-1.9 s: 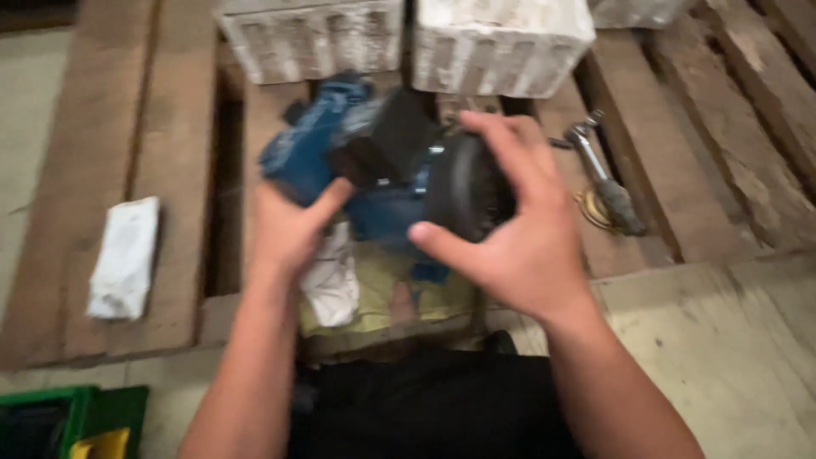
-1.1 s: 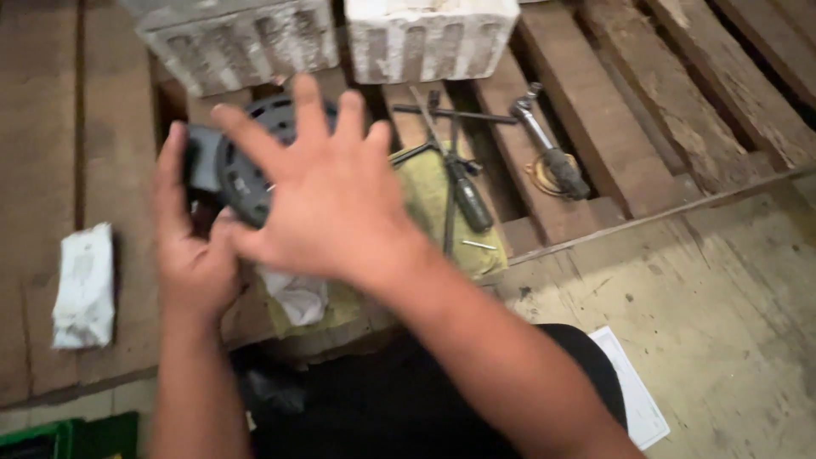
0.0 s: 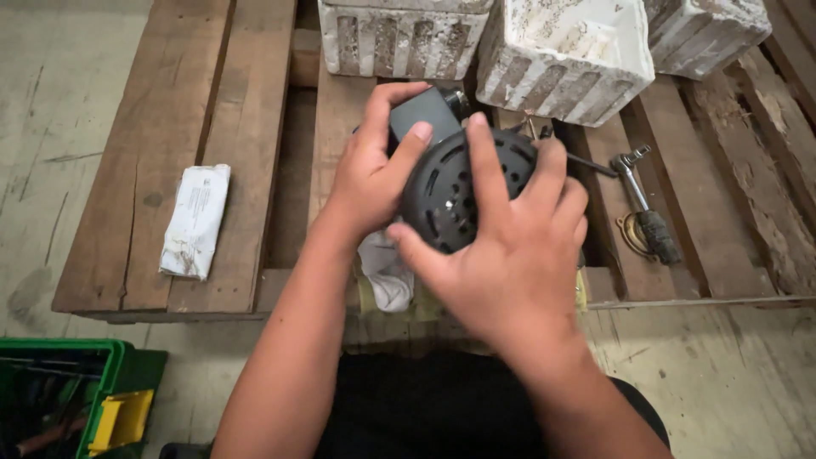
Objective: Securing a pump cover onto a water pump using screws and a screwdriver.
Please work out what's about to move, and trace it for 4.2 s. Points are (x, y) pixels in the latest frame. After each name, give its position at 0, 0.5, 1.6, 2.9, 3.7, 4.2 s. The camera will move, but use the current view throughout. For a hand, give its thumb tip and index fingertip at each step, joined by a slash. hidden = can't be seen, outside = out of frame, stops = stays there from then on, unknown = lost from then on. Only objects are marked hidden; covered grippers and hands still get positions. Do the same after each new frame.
blue water pump with black fan cover: (453, 179) (446, 160) (463, 161) (459, 173) (456, 179) (463, 178)
left hand: (424, 127)/(424, 93) (393, 129)/(379, 98) (527, 226)/(526, 169) (457, 228)/(412, 117) (457, 221)/(406, 138) (463, 223)/(408, 140)
right hand: (396, 230)/(478, 119) (437, 191)/(440, 83) (563, 191)/(552, 161) (458, 294)/(464, 287) (459, 284)/(466, 291) (448, 301)/(454, 290)

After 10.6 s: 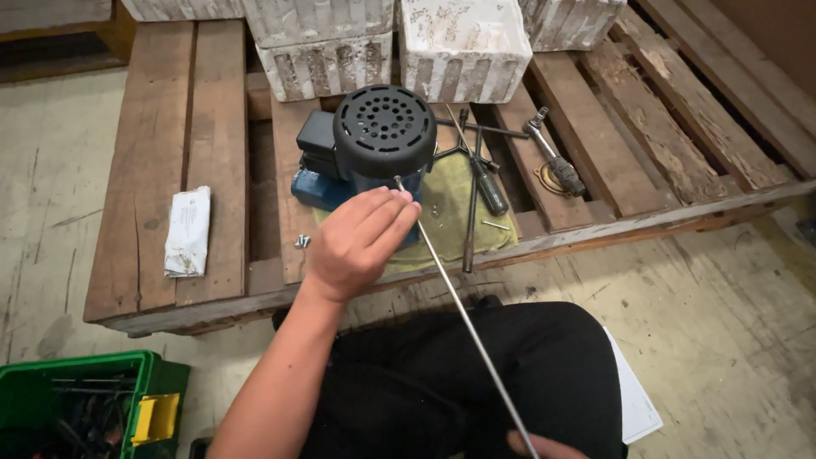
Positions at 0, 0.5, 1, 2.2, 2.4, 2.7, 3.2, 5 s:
long screwdriver with red handle: hidden hidden hidden (453, 116) (515, 189) (558, 189) (510, 161) (463, 342)
left hand: (414, 213)/(419, 207) (397, 185)/(397, 177) (396, 177)/(394, 182) (398, 180)/(397, 197) (392, 178)/(392, 193) (388, 177)/(390, 193) (395, 185)/(393, 199) (422, 213)/(403, 206)

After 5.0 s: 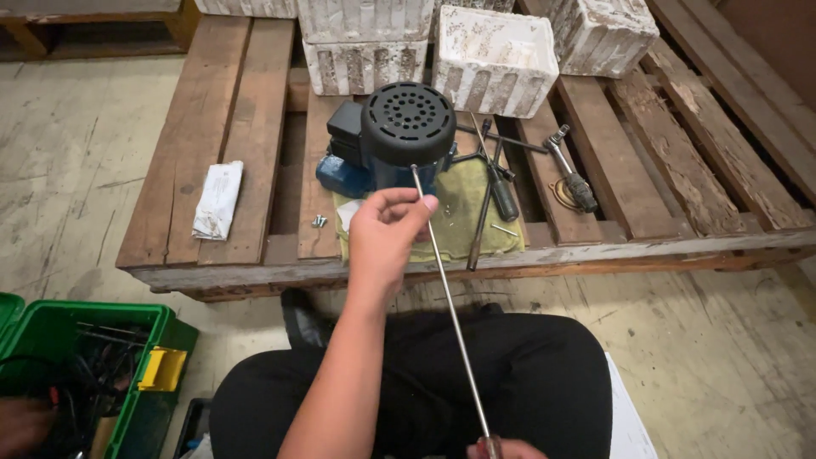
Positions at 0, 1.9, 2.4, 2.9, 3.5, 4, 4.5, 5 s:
long screwdriver with red handle: (456, 325) (440, 317) (422, 321) (529, 383) (537, 250) (527, 244) stops
left hand: (432, 199)/(415, 193) (422, 194)/(436, 197) (400, 168)/(414, 179) (351, 174)/(366, 185) (438, 171)/(414, 90) (425, 183)/(408, 109) (360, 150)/(372, 167) (395, 186)/(384, 175)

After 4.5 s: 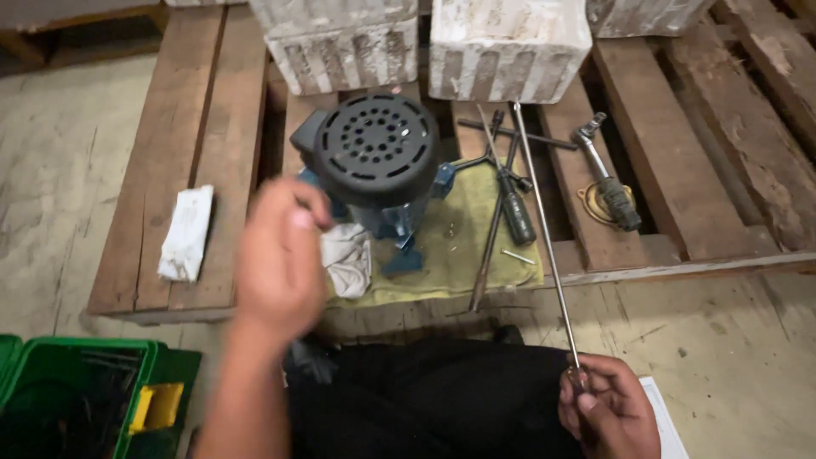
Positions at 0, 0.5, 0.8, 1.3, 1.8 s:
long screwdriver with red handle: (553, 265) (548, 269) (551, 269) (566, 280) (556, 335)
left hand: (300, 210)/(324, 224) (369, 230)/(353, 218) (371, 229)/(359, 221) (365, 245)/(363, 232) (346, 261)/(359, 237)
right hand: (581, 398)/(581, 360) (573, 394)/(575, 359) (576, 394)/(575, 359) (581, 422)/(584, 386) outside/(588, 441)

